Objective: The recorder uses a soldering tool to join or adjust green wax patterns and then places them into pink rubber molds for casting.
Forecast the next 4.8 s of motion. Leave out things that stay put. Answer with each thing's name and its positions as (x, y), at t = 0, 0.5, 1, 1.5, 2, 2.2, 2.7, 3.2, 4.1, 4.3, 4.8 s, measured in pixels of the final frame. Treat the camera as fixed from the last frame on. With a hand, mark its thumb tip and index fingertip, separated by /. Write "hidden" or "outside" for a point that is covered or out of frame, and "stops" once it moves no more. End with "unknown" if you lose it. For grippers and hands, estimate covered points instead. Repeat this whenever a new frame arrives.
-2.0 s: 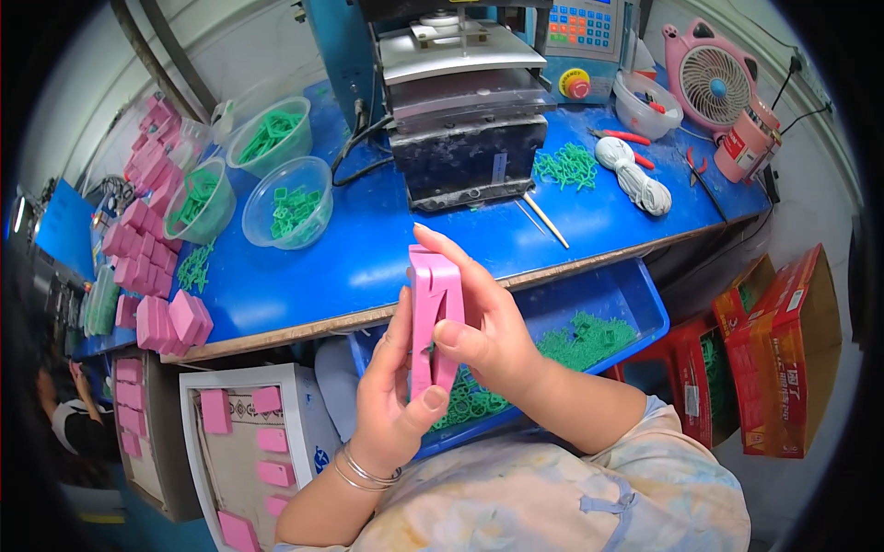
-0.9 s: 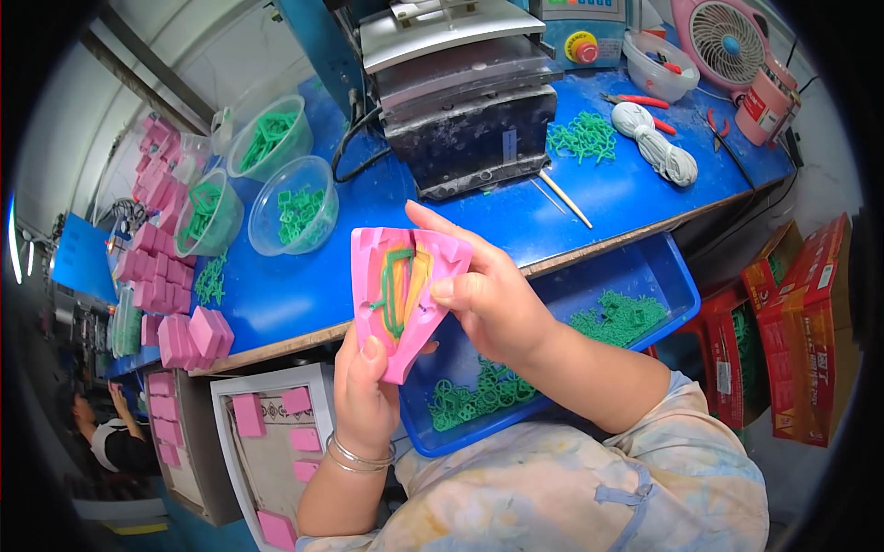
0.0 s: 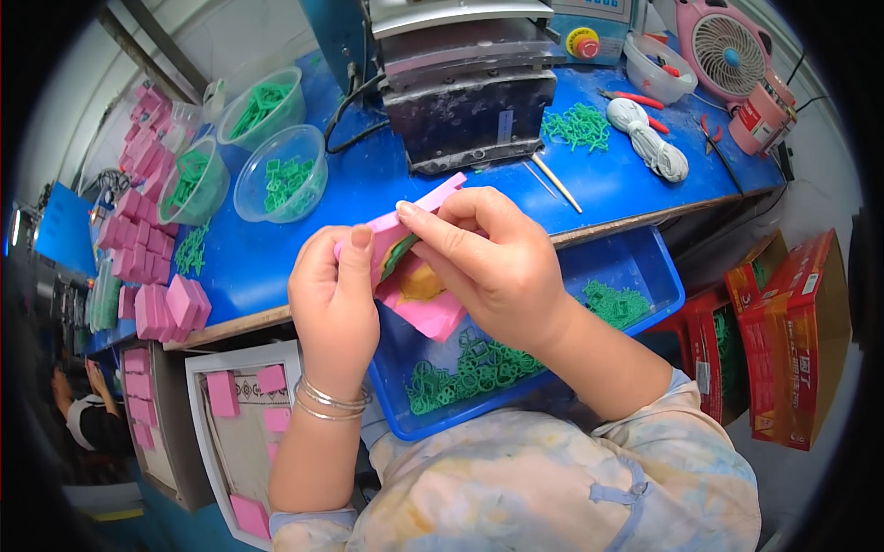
large pink rubber mold: (414, 262) (406, 247) (407, 250) (406, 250) (461, 252) (449, 236) (448, 233) (448, 233) (446, 244) (453, 241) (428, 342)
green wax frame pattern: (398, 254) (395, 234) (391, 247) (417, 255) (527, 208) (508, 221) (461, 270) (448, 318) (184, 189) hidden hidden
left hand: (357, 229)/(370, 248) (338, 215)/(361, 246) (337, 227)/(364, 247) (313, 201)/(340, 226) (454, 287)/(436, 247) (492, 317)/(478, 256) (436, 307)/(435, 274) (440, 333)/(433, 307) (158, 198)/(162, 199) (266, 221)/(234, 189) (414, 380)/(399, 319)
right hand: (433, 254)/(411, 213) (435, 234)/(430, 220) (431, 262)/(436, 239) (461, 284)/(464, 276) (578, 245)/(575, 249) (564, 249)/(561, 251) (518, 264)/(512, 276) (488, 300)/(476, 268) (503, 250)/(508, 232) (491, 255)/(499, 234) (483, 359)/(471, 293)

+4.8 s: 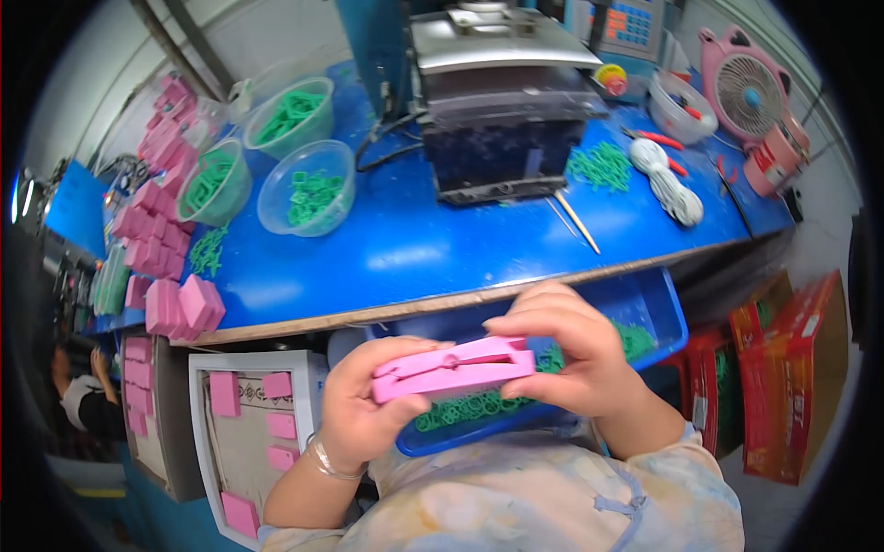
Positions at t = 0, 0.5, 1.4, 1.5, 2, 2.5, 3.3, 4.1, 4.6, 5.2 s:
large pink rubber mold: (453, 370) (468, 386) (461, 411) (464, 406) (467, 398) (458, 391) (463, 387) (472, 401) (453, 393) (405, 360)
left hand: (436, 405)/(426, 345) (460, 401)/(436, 362) (427, 463)/(430, 398) (439, 474)/(438, 402) (485, 429)/(475, 370) (472, 416)/(442, 375) (474, 411)/(445, 383) (410, 386)/(437, 382) (377, 360)/(406, 343) (469, 457)/(376, 312)
right hand: (502, 390)/(498, 327) (486, 379)/(506, 345) (504, 414)/(480, 378) (515, 407)/(484, 375) (519, 332)/(473, 351) (519, 321)/(466, 344) (514, 321)/(471, 336) (478, 411)/(490, 380) (478, 386)/(462, 356) (590, 81)/(530, 110)

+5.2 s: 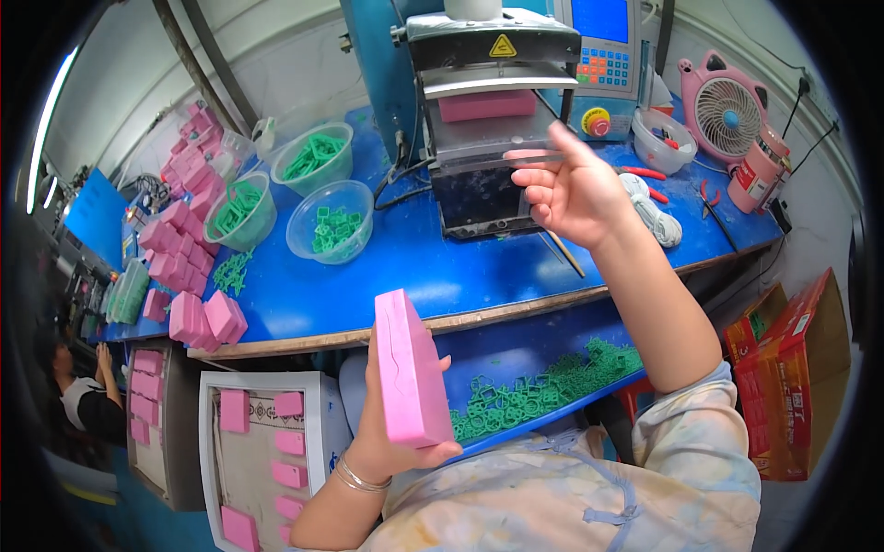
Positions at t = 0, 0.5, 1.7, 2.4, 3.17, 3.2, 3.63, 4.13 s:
large pink rubber mold: (410, 368) (422, 296) (510, 381) (524, 166) (495, 114) (495, 114) hidden hidden
large pink rubber mold: (486, 106) (501, 260) (453, 275) (448, 279) (426, 354) (409, 364) (237, 466) (242, 458)
clear plastic plate: (495, 138) (529, 331) (505, 346) (536, 234) (508, 137) (506, 135) hidden hidden
left hand: (466, 454)/(386, 328) (459, 367)/(390, 249) (505, 421)/(542, 404) (482, 325)/(448, 258) (434, 384)/(396, 323) (417, 394)/(375, 338) (251, 466)/(214, 462) (249, 480)/(219, 468)
right hand: (558, 132)/(511, 161) (565, 354)/(507, 328) (532, 440)/(504, 421) (624, 254)/(545, 237) (598, 139)/(575, 160) (604, 136)/(580, 156) (642, 141)/(621, 148) unknown

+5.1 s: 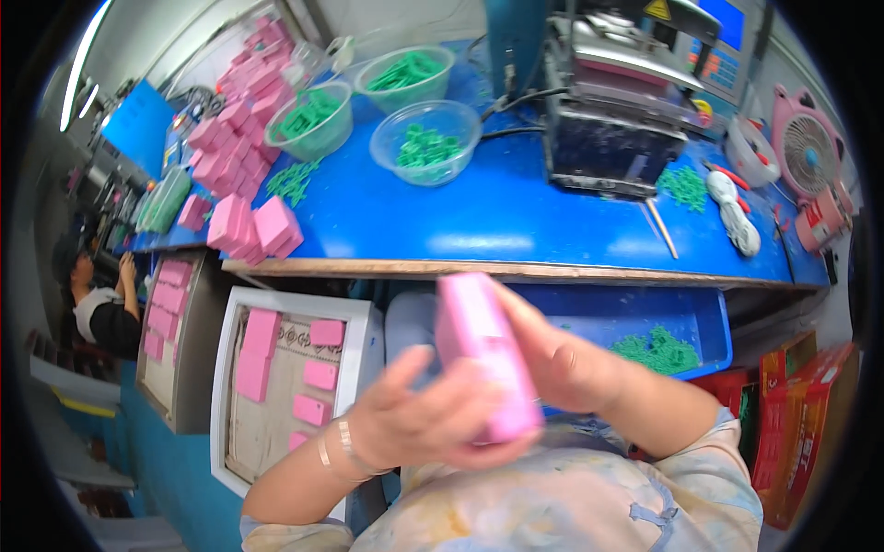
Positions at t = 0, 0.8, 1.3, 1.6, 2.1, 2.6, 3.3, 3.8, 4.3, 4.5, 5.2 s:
large pink rubber mold: (483, 356) (569, 328) (555, 297) (554, 252) (557, 267) (558, 286) (554, 294) (563, 289) (611, 253) (612, 260) (605, 252)
green wax frame pattern: hidden hidden (587, 302) (589, 269) (569, 271) (574, 294) (561, 298) (509, 301) (355, 71) (349, 73) hidden
left hand: (507, 425)/(519, 420) (586, 393)/(541, 290) (474, 307)/(502, 281) (454, 242)/(467, 242) (501, 271)/(499, 256) (565, 329)/(558, 306) (568, 338)/(542, 336) (451, 281)/(486, 306) (335, 74)/(342, 85) (333, 69)/(326, 81) (581, 305)/(571, 193)
right hand: (573, 348)/(474, 285) (568, 349)/(572, 257) (622, 278)/(581, 229) (635, 242)/(586, 204) (578, 280)/(587, 248) (589, 299)/(578, 313) (576, 327)/(577, 327) (615, 273)/(582, 276) (665, 220)/(582, 209) (667, 226)/(575, 222) (662, 229)/(583, 213)

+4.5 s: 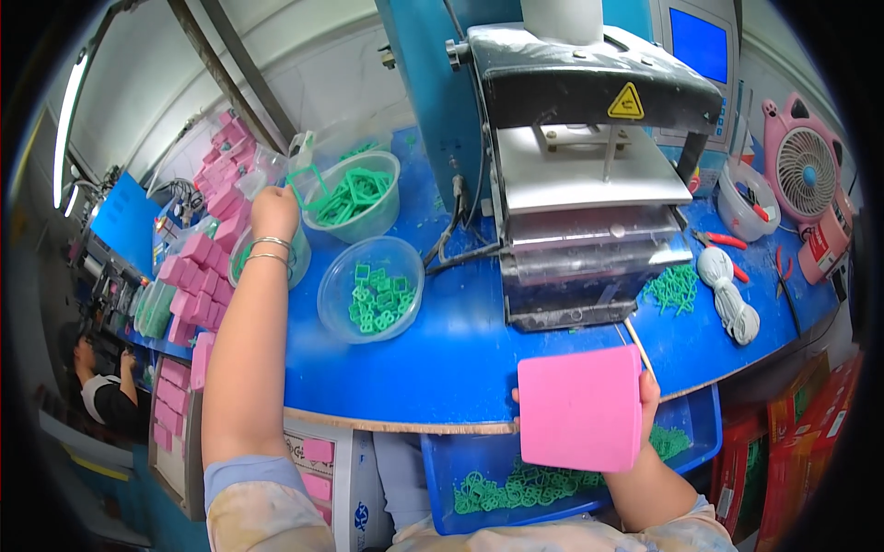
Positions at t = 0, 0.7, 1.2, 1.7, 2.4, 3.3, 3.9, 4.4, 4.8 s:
large pink rubber mold: (583, 186) (583, 186) (583, 186) (583, 186) (583, 186) (583, 186) (583, 186) (583, 186) (618, 307)
large pink rubber mold: (580, 408) (573, 418) outside outside outside (543, 547) (527, 523) (437, 497) (377, 506)
clear plastic plate: (594, 235) (594, 235) (594, 235) (594, 235) (594, 235) (594, 235) (594, 235) (594, 235) (597, 408)
left hand: (290, 186)/(285, 198) (530, 479)/(520, 373) (361, 534)/(393, 474) outside/(471, 518) outside/(475, 508) (529, 545)/(537, 474) (512, 483)/(540, 501) (473, 529)/(431, 400) outside/(360, 408)
right hand: (647, 362)/(542, 365) (641, 370)/(550, 357) (522, 546)/(538, 474) (503, 545)/(525, 518) (510, 548)/(505, 514) (571, 429)/(499, 430) (537, 491)/(519, 455) (658, 240)/(584, 266) (665, 416)/(607, 392)

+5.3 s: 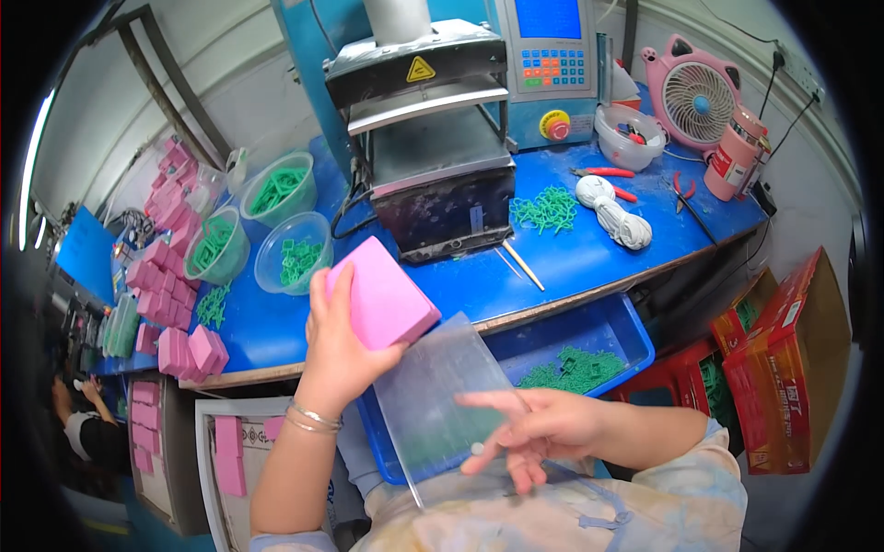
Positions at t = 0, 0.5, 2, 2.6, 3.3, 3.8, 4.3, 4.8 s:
large pink rubber mold: (410, 256) (374, 301) (386, 333) (226, 507) (240, 517) stops
large pink rubber mold: (383, 294) (455, 408) (404, 141) (404, 141) (404, 141) hidden hidden hidden
small pink rubber mold: (274, 428) (274, 428) (274, 428) (274, 428) (275, 424) (262, 403) (391, 315) (375, 312)
clear plastic plate: (449, 407) (462, 349) (453, 157) (456, 159) stops
left hand: (398, 343)/(349, 266) (450, 446)/(470, 411) (412, 373)/(369, 308) (250, 514)/(214, 506) (300, 429)/(273, 421) (308, 427)/(276, 378) (426, 352)/(398, 309) (389, 341)/(372, 305)
right hand: (503, 439)/(465, 405) (508, 456)/(477, 441) (533, 153)/(510, 169) (592, 136)/(568, 142) (567, 138)/(543, 151) (387, 384)/(375, 346) (401, 361)/(410, 305) (423, 328)/(399, 295)

